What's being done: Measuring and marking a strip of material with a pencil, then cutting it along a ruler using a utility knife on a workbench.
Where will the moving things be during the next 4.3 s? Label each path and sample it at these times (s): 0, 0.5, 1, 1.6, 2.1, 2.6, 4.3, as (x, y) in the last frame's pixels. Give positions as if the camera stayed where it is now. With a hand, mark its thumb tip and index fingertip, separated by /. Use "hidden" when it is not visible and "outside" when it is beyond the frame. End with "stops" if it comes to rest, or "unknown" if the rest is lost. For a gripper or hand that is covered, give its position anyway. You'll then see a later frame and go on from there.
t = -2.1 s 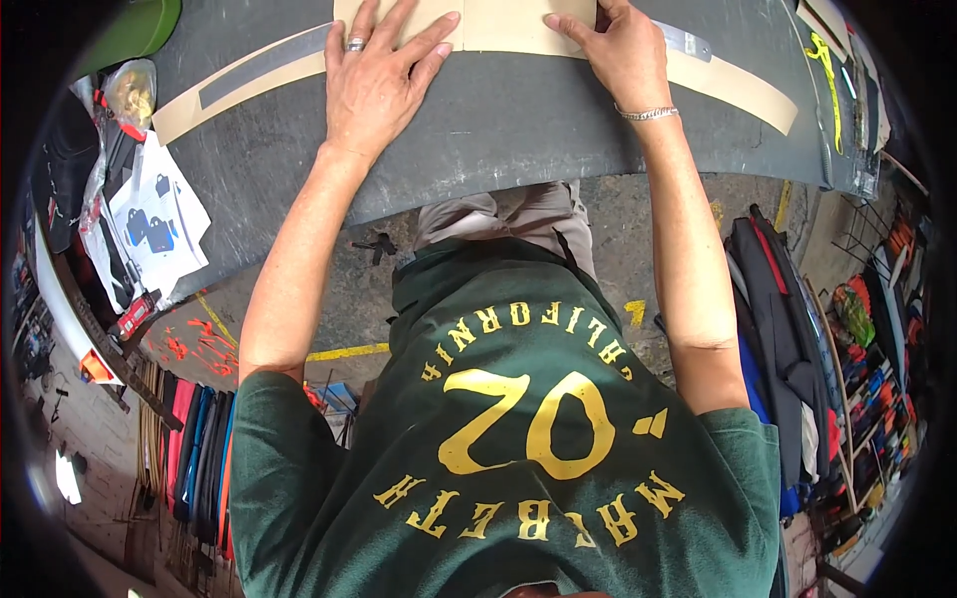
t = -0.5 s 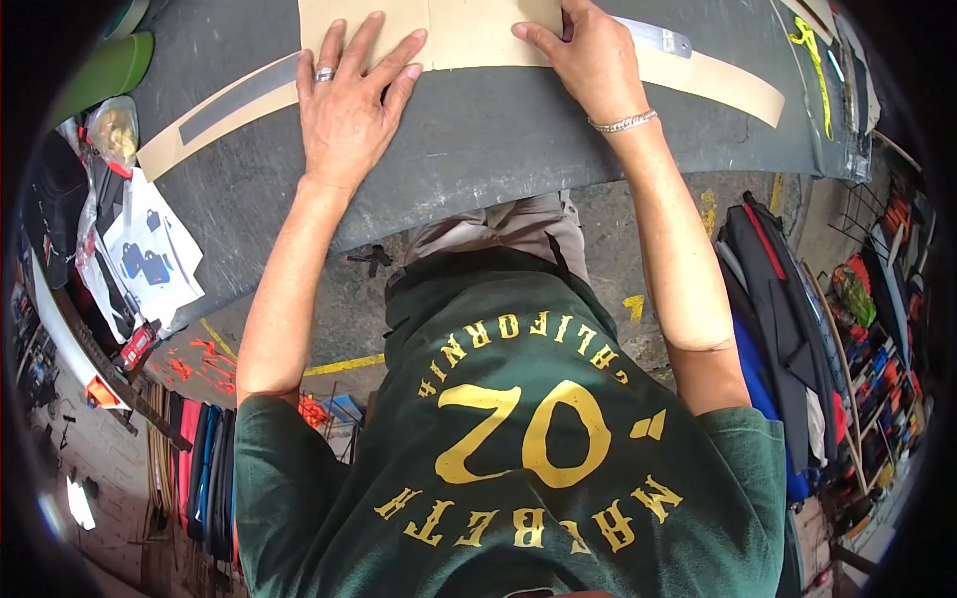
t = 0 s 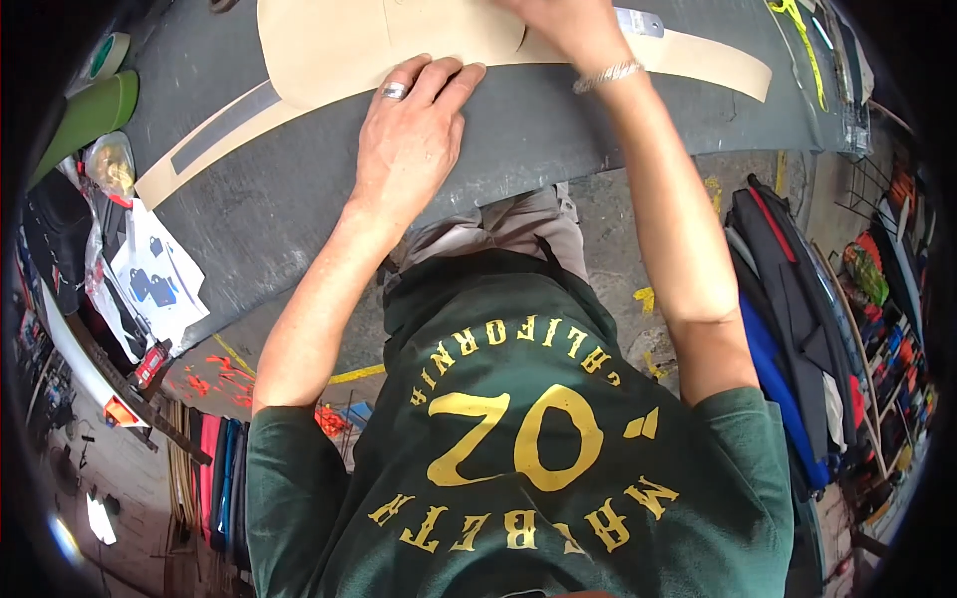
wide rounded cardboard template: (386, 33) (387, 28) (400, 21) (417, 19) (469, 24) (470, 27) (522, 20)
left hand: (453, 111)/(483, 68) (441, 103)/(482, 64) (443, 102)/(490, 64) (437, 97)/(497, 62) (455, 96)/(499, 62) (461, 94)/(505, 59) (467, 97)/(505, 61)

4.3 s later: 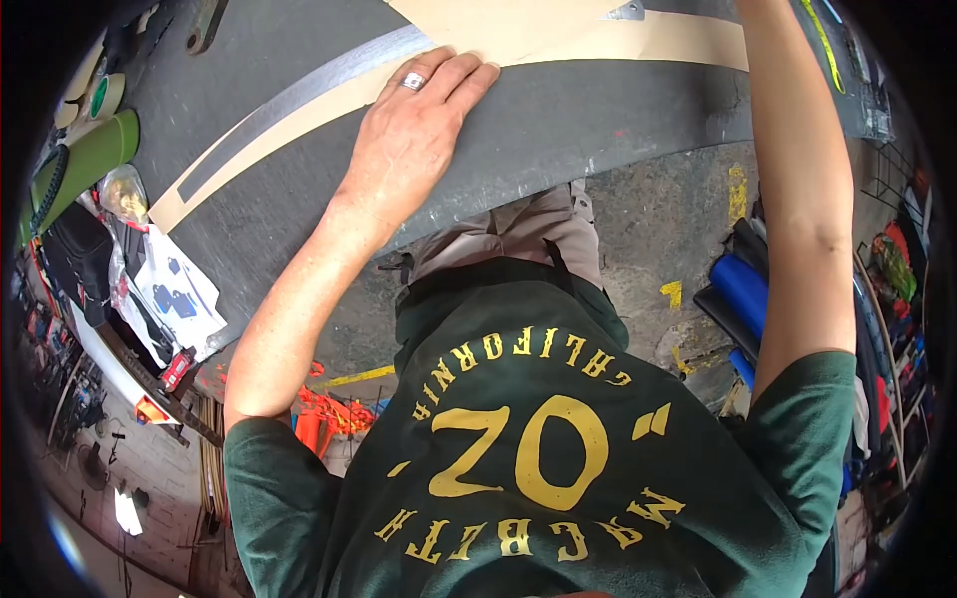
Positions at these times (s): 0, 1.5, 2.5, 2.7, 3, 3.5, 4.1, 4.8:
wide rounded cardboard template: (508, 21) (575, 39) (564, 12) (565, 11) (567, 5) outside outside outside
left hand: (457, 109)/(492, 68) (472, 92)/(521, 61) (487, 71)/(540, 50) (485, 68)/(541, 48) (501, 67)/(559, 44) (541, 62)/(592, 44) (564, 58)/(618, 41) (569, 54)/(624, 39)
right hand: outside (731, 9)/outside (736, 24)/outside (743, 29)/outside (741, 29)/outside (725, 21)/outside (719, 20)/(720, 1) (707, 24)/(710, 5)

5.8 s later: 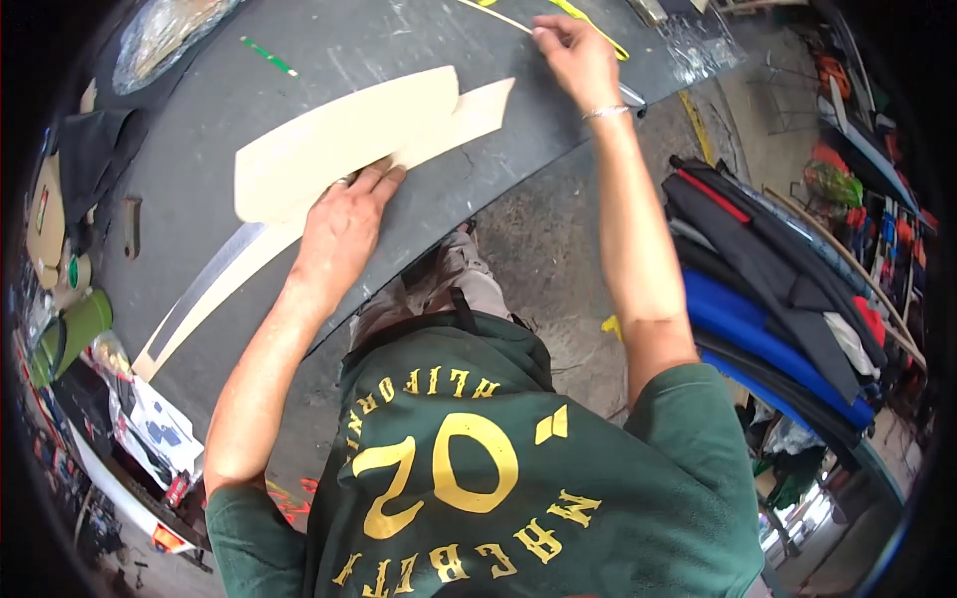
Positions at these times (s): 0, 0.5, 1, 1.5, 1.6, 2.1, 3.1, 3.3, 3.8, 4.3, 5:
wide rounded cardboard template: (344, 142) (334, 161) (352, 167) (352, 172) (349, 173) (349, 175) (354, 179) (353, 179) (368, 182) (360, 180) outside
green pencil: (269, 55) (376, 89) (554, 187) (480, 217) (478, 217) (471, 224) (475, 226) (474, 226) (474, 228) (465, 234) (576, 209)
left hand: (372, 203)/(401, 168) (386, 205)/(410, 180) (390, 216)/(422, 181) (389, 214)/(404, 179) (390, 213)/(406, 179) (385, 213)/(403, 178) (400, 215)/(411, 181) (397, 211)/(398, 176) (360, 229)/(317, 188) (358, 166)/(356, 97) (237, 21)/(241, 13)
right hand: (541, 31)/(543, 24) (304, 52)/(306, 22) (569, 165)/(540, 152) (455, 198)/(458, 185) (451, 197)/(460, 189) (451, 202)/(457, 198) (454, 203)/(461, 201) (452, 204)/(460, 202) (456, 209)/(460, 202) (451, 223)/(451, 210) (555, 176)/(551, 164)

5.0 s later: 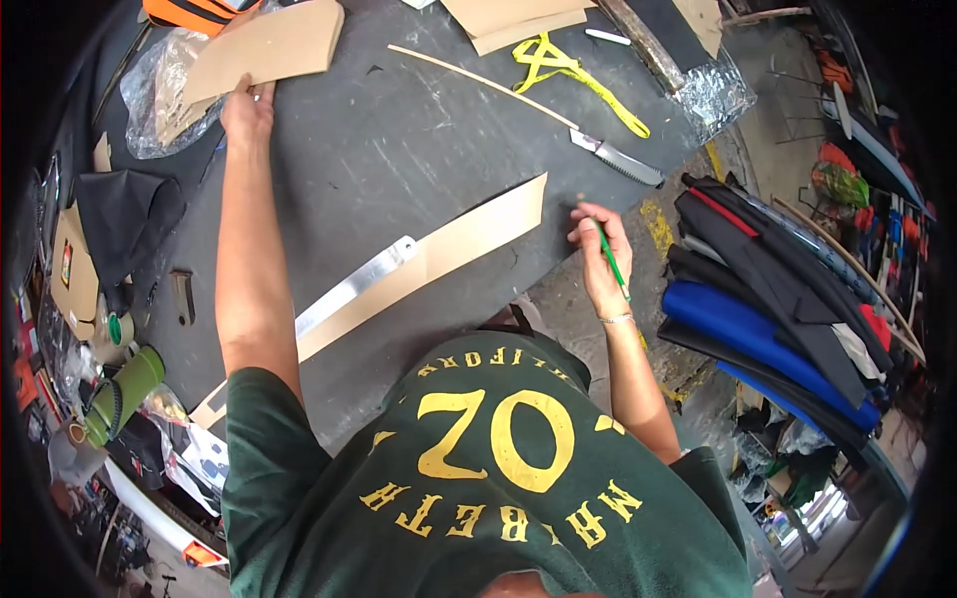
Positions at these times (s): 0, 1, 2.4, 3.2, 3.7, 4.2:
wide rounded cardboard template: (266, 52) (242, 60) hidden hidden hidden hidden
green pencil: (610, 257) (553, 56) (642, 75) (556, 205) (570, 206) (572, 212)
yellow measuring tape: (571, 72) (537, 72) (600, 126) (628, 145) (631, 153) (633, 155)
left hand: (252, 72)/(253, 62) (363, 328)/(359, 314) (532, 68)/(519, 77) (501, 209)/(488, 204) (515, 211)/(496, 210) (513, 216)/(494, 215)
right hand: (588, 223)/(584, 209) (541, 35)/(548, 23) (594, 17)/outside (530, 201)/(516, 184) (544, 197)/(542, 191) (543, 203)/(544, 197)

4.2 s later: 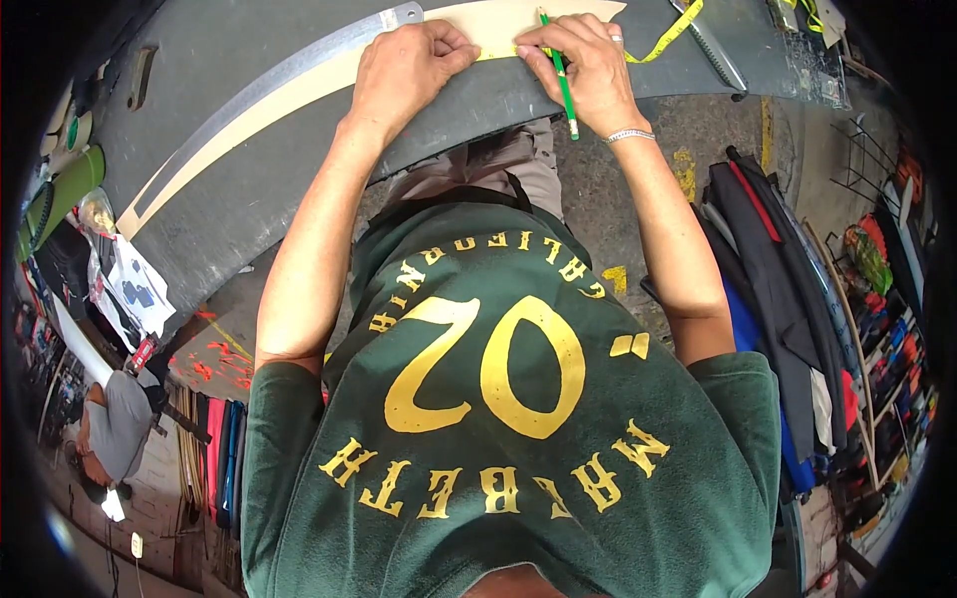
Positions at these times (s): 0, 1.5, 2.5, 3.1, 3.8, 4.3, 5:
long cardboard strip: (341, 72) (341, 72) (278, 111) (337, 82) (299, 106) stops
long steel ruler: (272, 81) (272, 81) (259, 95) (293, 82) (323, 75) stops
green pencil: (559, 73) (569, 91) (536, 80) (571, 92) (662, 167) (540, 70) (632, 87)
yellow measuring tape: (665, 40) hidden (628, 20) (654, 23) (697, 53) (635, 70) (701, 103)
right hand: (525, 50)/(528, 43) (521, 63)/(537, 66) (481, 59)/(469, 49) (519, 56)/(507, 44) (577, 119)/(574, 101) (491, 41)/(487, 25) (590, 43)/(584, 28)

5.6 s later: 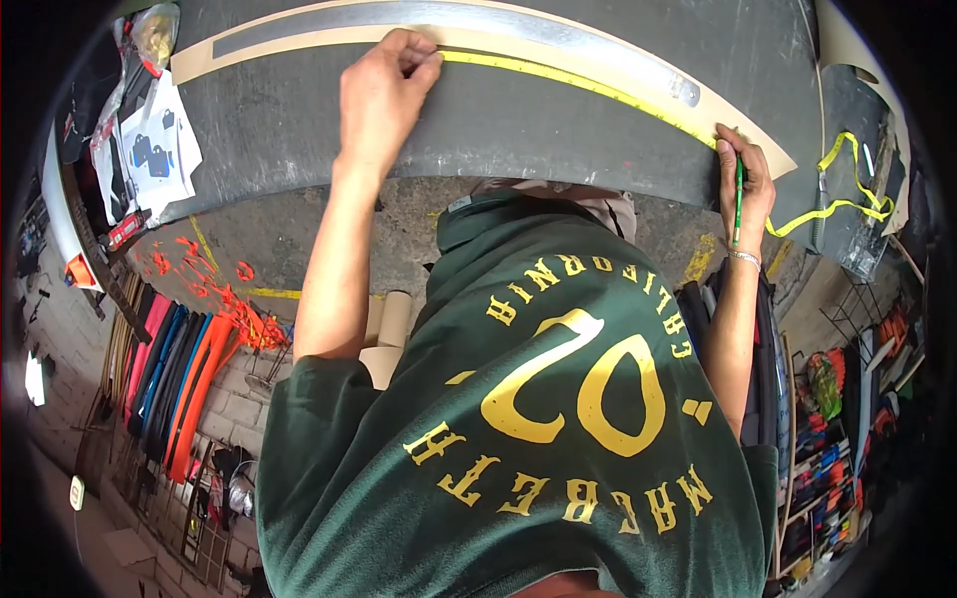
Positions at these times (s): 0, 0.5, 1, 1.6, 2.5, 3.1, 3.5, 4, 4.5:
left hand: (443, 55)/(432, 47) (425, 44)/(415, 36) (424, 47)/(413, 40) (411, 49)/(403, 38) (392, 48)/(382, 42) unknown
right hand: (726, 142)/(726, 127) (729, 150)/(732, 134) (733, 151)/(734, 135) (725, 158)/(731, 141) (729, 158)/(732, 139) (727, 159)/(728, 139) (725, 161)/(731, 148) (722, 157)/(738, 147) (725, 155)/(744, 152)

